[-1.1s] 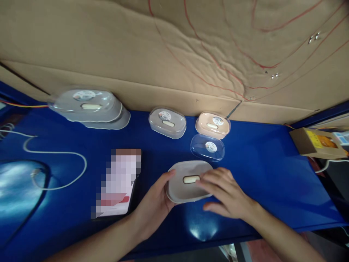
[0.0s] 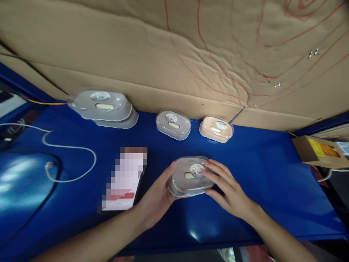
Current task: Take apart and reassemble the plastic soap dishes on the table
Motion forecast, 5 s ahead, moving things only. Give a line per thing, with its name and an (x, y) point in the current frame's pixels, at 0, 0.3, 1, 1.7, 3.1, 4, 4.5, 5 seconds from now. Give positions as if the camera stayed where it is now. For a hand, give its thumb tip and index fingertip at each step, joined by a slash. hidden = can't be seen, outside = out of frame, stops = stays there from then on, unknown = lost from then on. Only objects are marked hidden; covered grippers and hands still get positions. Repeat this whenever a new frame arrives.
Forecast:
cream soap dish base: (190, 177) (190, 177) (194, 178) (194, 180) (195, 170) (198, 149) stops
gray slotted soap dish tray: (190, 179) (190, 179) (193, 181) (194, 183) (197, 172) (199, 150) stops
clear soap dish lid with sticker: (193, 173) (193, 173) (195, 171) (195, 173) (199, 169) (200, 146) stops
left hand: (178, 162)/(192, 164) (179, 163)/(192, 165) (177, 161)/(193, 165) (175, 165)/(183, 170) (197, 197)/(186, 154) (189, 161)/(183, 137) (139, 168)/(116, 150) unknown
right hand: (207, 190)/(202, 172) (208, 191)/(204, 173) (207, 203)/(208, 167) (205, 199)/(207, 173) (203, 191)/(208, 163) (228, 151)/(231, 138) (226, 154)/(228, 140) (225, 155)/(228, 140)

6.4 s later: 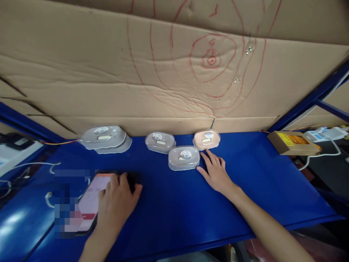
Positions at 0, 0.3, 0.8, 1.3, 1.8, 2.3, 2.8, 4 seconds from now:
left hand: (135, 181)/(124, 175) (135, 181)/(125, 174) (135, 188)/(128, 177) (138, 180)/(129, 171) (132, 200)/(120, 186) (125, 216)/(121, 207) (104, 203)/(89, 192) unknown

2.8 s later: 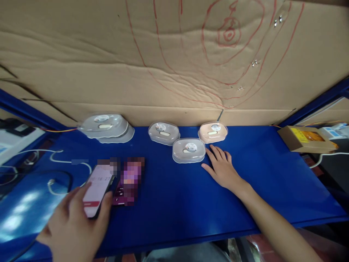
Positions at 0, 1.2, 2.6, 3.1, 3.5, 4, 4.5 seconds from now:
smartphone with timer screen: (99, 188) hidden (131, 174) (127, 182) (122, 179) stops
right hand: (202, 164)/(205, 150) (202, 164)/(205, 150) (202, 165)/(205, 150) (203, 165)/(205, 150) (203, 164)/(205, 150) (203, 165)/(205, 151) (195, 172)/(191, 161)

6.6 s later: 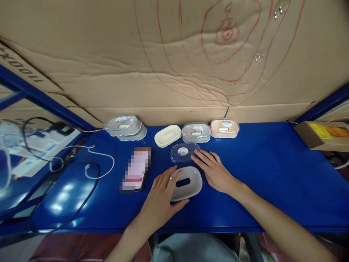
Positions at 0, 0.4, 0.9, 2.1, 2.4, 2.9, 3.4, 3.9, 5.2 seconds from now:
cream soap dish base: (168, 136) (168, 136) (170, 135) (168, 182) (180, 182) (174, 184) (177, 171) (184, 159) (192, 155)
gray slotted soap dish tray: (183, 183) (180, 187) (183, 179) (181, 182) (180, 185) (174, 186) (178, 173) (185, 162) (193, 157)
clear soap dish lid with sticker: (185, 153) (196, 152) (198, 153) (198, 153) (198, 153) (195, 152) (182, 168) (187, 157) (194, 158)
left hand: (184, 197)/(184, 171) (175, 201)/(171, 168) (172, 143)/(167, 127) (166, 180)/(174, 170) (170, 180)/(175, 172) (160, 180)/(166, 173) (169, 166)/(179, 164) (177, 151)/(187, 150) (152, 157)/(131, 143)
right hand: (206, 169)/(190, 157) (204, 163)/(202, 156) (192, 196)/(186, 180) (193, 198)/(185, 182) (190, 202)/(181, 188) (204, 162)/(199, 150) (196, 184)/(189, 168) (198, 177)/(193, 159) (206, 170)/(200, 157)

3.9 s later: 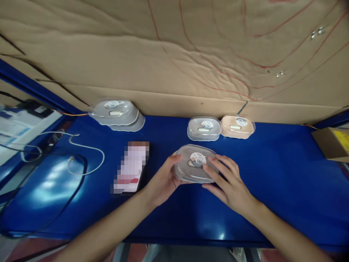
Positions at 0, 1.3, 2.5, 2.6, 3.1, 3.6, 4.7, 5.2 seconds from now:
cream soap dish base: (193, 165) (203, 162) (199, 168) (199, 169) (197, 171) (198, 173) (192, 198) (191, 191)
gray slotted soap dish tray: (193, 167) (203, 162) (197, 170) (198, 170) (197, 171) (197, 175) (191, 189) (198, 185)
clear soap dish lid with sticker: (196, 162) (205, 164) (201, 168) (201, 169) (199, 169) (199, 166) (196, 180) (205, 180)
left hand: (185, 154)/(196, 152) (151, 156)/(126, 137) (147, 163)/(130, 150) (147, 163)/(131, 150) (181, 188)/(171, 151) (190, 183)/(189, 151) (191, 201)/(180, 158) (186, 178)/(186, 157)
right hand: (206, 185)/(205, 167) (217, 179)/(214, 166) (217, 179)/(205, 172) (216, 180)/(204, 171) (213, 183)/(202, 174) (209, 186)/(201, 170) (207, 221)/(203, 175) (207, 230)/(204, 167)

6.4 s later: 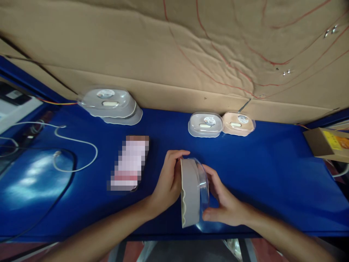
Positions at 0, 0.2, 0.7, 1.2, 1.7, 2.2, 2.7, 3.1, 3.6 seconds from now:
cream soap dish base: (184, 194) (182, 191) (181, 194) (197, 169) (192, 161) (194, 166) (190, 160) (171, 136) (163, 120)
gray slotted soap dish tray: (190, 192) (188, 188) (189, 189) (193, 171) (192, 162) (195, 165) (192, 161) (171, 138) (162, 121)
clear soap dish lid with sticker: (202, 189) (200, 186) (202, 185) (201, 176) (194, 165) (196, 166) (193, 160) (170, 133) (162, 115)
right hand: (200, 225)/(199, 167) (193, 227)/(199, 166) (186, 249)/(197, 166) (204, 194)/(203, 160) (213, 169)/(214, 142) (212, 184)/(213, 148) (203, 179)/(210, 149) (216, 171)/(219, 149) (217, 146)/(215, 129)

